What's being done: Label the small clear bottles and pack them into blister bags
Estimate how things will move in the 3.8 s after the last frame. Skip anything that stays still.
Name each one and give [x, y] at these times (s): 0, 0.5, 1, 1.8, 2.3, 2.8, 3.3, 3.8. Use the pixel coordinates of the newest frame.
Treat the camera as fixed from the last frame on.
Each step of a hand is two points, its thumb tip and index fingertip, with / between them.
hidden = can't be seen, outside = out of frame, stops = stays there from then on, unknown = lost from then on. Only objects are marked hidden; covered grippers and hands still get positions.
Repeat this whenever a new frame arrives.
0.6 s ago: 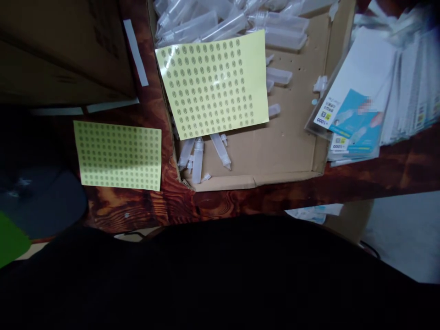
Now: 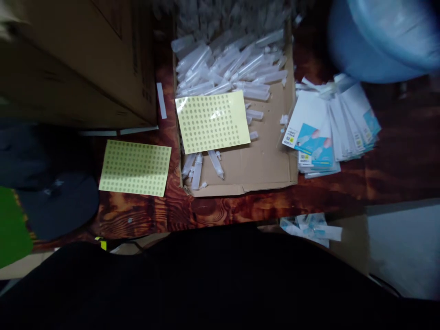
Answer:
yellow sticker sheet: [213, 121] [213, 121] [210, 124] [219, 131] [214, 137] stops
small clear bottle: hidden hidden hidden [271, 147] [264, 164] [271, 163] [267, 164] [261, 165]

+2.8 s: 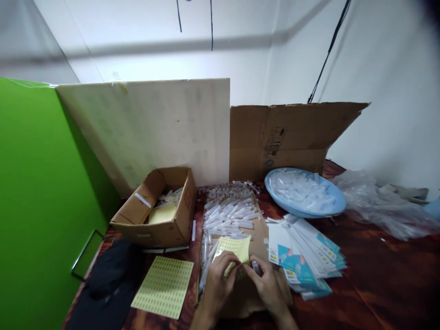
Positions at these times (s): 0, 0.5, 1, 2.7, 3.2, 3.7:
teal and white blister bag: [283, 246] [283, 246] [283, 246] [283, 246] [276, 241] [254, 254]
small clear bottle: [256, 268] [256, 269] [254, 271] hidden hidden [300, 253]

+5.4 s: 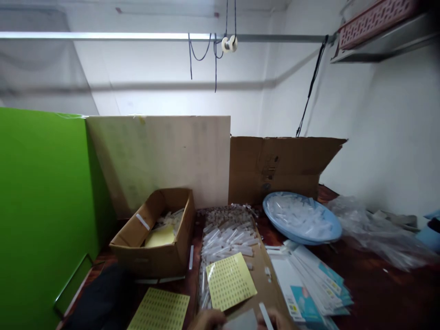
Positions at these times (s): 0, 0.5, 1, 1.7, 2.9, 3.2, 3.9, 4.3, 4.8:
teal and white blister bag: [242, 322] outside outside [220, 281] [241, 276] [249, 299] outside outside outside
small clear bottle: [265, 316] outside hidden hidden hidden hidden hidden hidden hidden
right hand: outside/[257, 323] outside outside [249, 264]/[245, 263] [260, 273]/[251, 264] [252, 280]/[243, 283] [241, 297]/[233, 305] [257, 287]/[247, 287] [267, 284]/[258, 284]

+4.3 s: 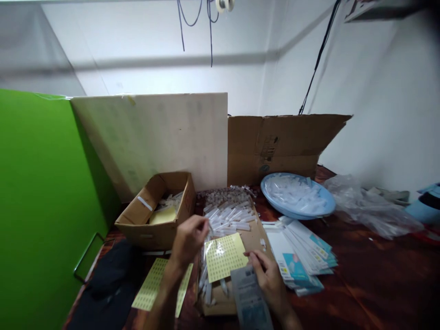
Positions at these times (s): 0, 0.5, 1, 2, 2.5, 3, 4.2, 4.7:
teal and white blister bag: [250, 299] [263, 300] [254, 298] [224, 270] [228, 271] [229, 244] [235, 243] [239, 239]
left hand: [207, 224]/[209, 226] [147, 211]/[147, 212] [153, 208]/[155, 214] [225, 257]/[221, 238] [229, 262]/[227, 252] [219, 258]/[220, 264] [226, 262]/[227, 264] [229, 262]/[229, 265]
right hand: [250, 254]/[243, 254] [260, 252]/[253, 252] [251, 252]/[244, 251] [245, 257]/[239, 245] [242, 257]/[240, 258] [248, 262]/[247, 269] [252, 272]/[254, 271] [255, 266]/[257, 271]

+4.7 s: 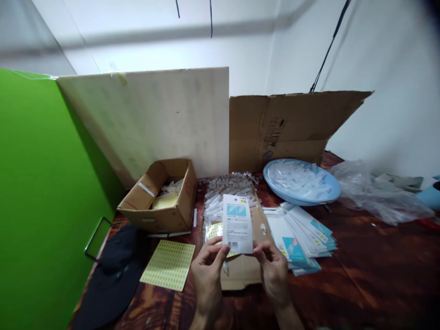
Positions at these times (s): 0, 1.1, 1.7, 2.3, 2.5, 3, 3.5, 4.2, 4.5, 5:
yellow sticker sheet: [217, 237] [217, 237] [217, 237] [217, 237] [217, 237] [217, 237] [217, 237] [226, 238] [229, 237] [225, 228]
teal and white blister bag: [238, 225] [235, 226] [236, 240] [238, 251] [239, 248] [265, 245] [361, 260] hidden hidden hidden
left hand: [228, 246]/[227, 249] [219, 242]/[220, 248] [230, 254]/[227, 254] [227, 263]/[220, 265] [229, 260]/[222, 261] [253, 241]/[253, 250] [237, 222]/[242, 223] [219, 245]/[225, 245] [228, 246]/[230, 228] [220, 235]/[217, 218]
right hand: [254, 249]/[255, 254] [248, 248]/[252, 257] [249, 255]/[248, 242] unknown

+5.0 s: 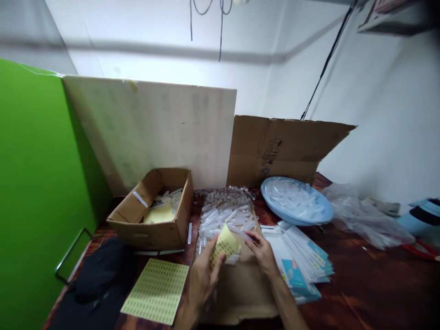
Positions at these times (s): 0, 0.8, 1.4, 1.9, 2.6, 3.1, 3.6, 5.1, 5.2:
yellow sticker sheet: [225, 246] [224, 255] [231, 253] [228, 247] [244, 272] [241, 268] stops
small clear bottle: [250, 238] [251, 253] [253, 270] [244, 254] [258, 246] [237, 256] [238, 256] hidden [300, 257]
left hand: [221, 255]/[218, 235] [225, 269]/[229, 260] [232, 271]/[238, 272] [224, 257]/[230, 257] [227, 252]/[227, 256] [237, 253]/[237, 257] [239, 254]/[238, 258] [273, 234]/[265, 233] [270, 231]/[265, 234]

